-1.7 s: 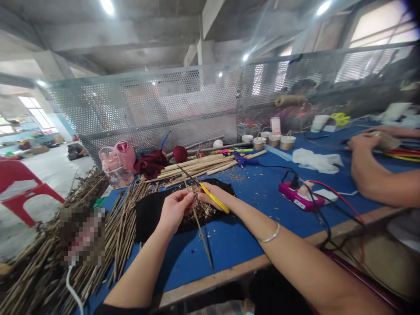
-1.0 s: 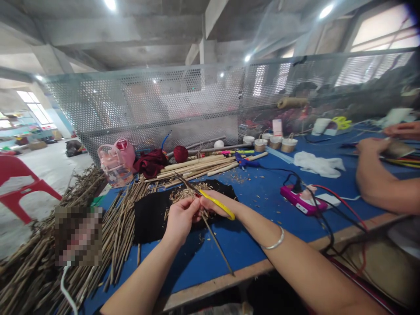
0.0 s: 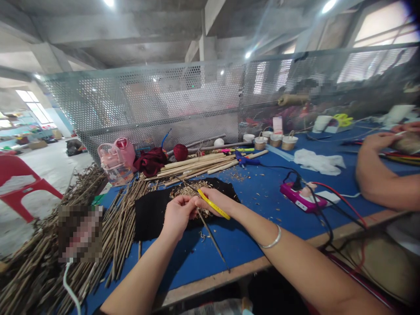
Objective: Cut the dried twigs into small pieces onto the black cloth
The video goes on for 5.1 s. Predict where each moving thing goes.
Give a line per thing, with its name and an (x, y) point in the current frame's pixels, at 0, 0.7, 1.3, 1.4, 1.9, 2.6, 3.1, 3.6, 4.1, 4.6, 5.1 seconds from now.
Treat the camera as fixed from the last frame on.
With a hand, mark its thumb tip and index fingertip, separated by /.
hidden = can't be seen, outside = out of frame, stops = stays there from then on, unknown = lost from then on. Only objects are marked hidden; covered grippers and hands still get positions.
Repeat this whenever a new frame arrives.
thin dried brown twig: (207, 227) (207, 230) (209, 232) (209, 232) (207, 232) (204, 226) (201, 229) (197, 232) (200, 231) (198, 232) (195, 229)
left hand: (200, 197)/(196, 203) (199, 195)/(200, 198) (196, 195)/(198, 199) (196, 195)/(196, 199) (196, 194)/(193, 200) (192, 192)/(194, 196) (194, 194)/(195, 197) (191, 191)/(193, 198) (191, 191)/(192, 197) (190, 190)/(193, 195) (195, 194)/(196, 197)

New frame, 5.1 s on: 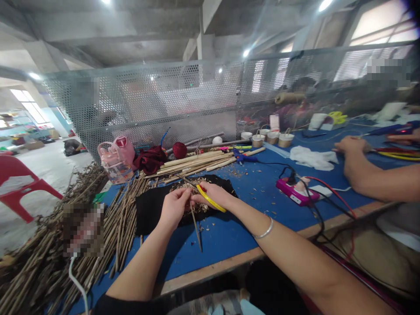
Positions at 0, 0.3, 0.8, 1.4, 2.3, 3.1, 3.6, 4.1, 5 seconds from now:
thin dried brown twig: (195, 221) (197, 222) (196, 221) (197, 222) (194, 218) (198, 215) stops

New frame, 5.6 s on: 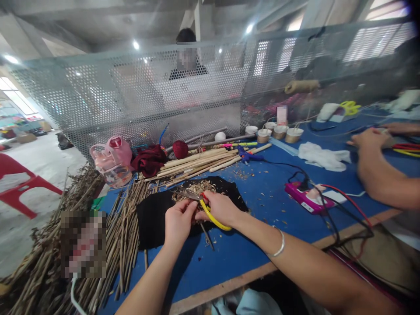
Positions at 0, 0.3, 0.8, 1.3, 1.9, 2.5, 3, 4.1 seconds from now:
left hand: (197, 202)/(199, 205) (196, 201)/(199, 205) (189, 196)/(194, 203) (197, 205)/(200, 204) (196, 206)/(198, 205) (194, 205)/(199, 208) stops
right hand: (195, 218)/(206, 203) (195, 213)/(207, 205) (191, 214)/(199, 196) (194, 220)/(202, 203) (194, 220)/(203, 204) (195, 223)/(200, 202) stops

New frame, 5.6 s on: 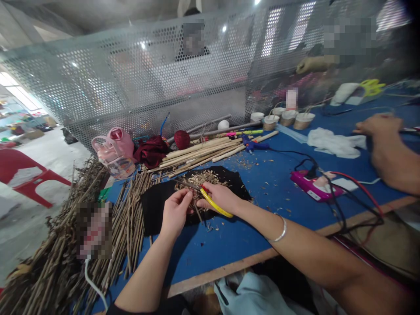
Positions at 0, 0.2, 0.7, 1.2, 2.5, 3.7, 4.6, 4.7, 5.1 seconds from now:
thin dried brown twig: (197, 211) (197, 211) (199, 212) (197, 210) (199, 211) (198, 208) (196, 196) stops
left hand: (193, 192)/(194, 191) (194, 193)/(194, 193) (195, 194)/(193, 194) (192, 193)/(192, 192) (194, 195)/(198, 199) (194, 194)/(192, 198) (195, 194)/(196, 193) (197, 195)/(198, 193) (201, 197)/(204, 195)

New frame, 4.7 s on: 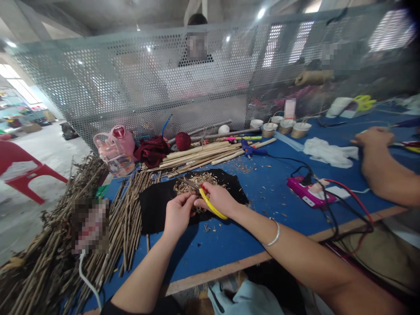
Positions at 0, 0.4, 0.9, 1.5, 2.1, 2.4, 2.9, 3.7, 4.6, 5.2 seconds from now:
left hand: (197, 195)/(197, 194) (200, 197)/(203, 196) (198, 197)/(201, 197) (197, 197)/(195, 202) (196, 197)/(193, 202) (195, 195)/(194, 200) (196, 196)/(200, 203) (193, 193)/(196, 198) (193, 195)/(197, 202) (194, 194)/(195, 198)

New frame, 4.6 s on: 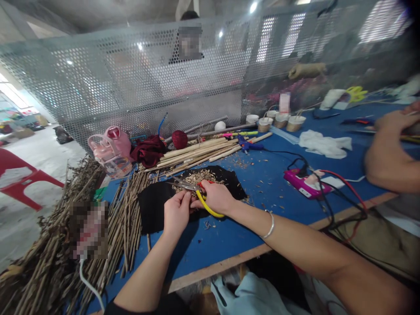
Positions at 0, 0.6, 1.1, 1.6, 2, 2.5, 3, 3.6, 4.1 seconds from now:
left hand: (191, 193)/(196, 200) (192, 192)/(194, 195) (191, 192)/(192, 193) (187, 188)/(191, 189) (190, 189)/(193, 194) (192, 191)/(196, 197) (191, 191)/(194, 192) stops

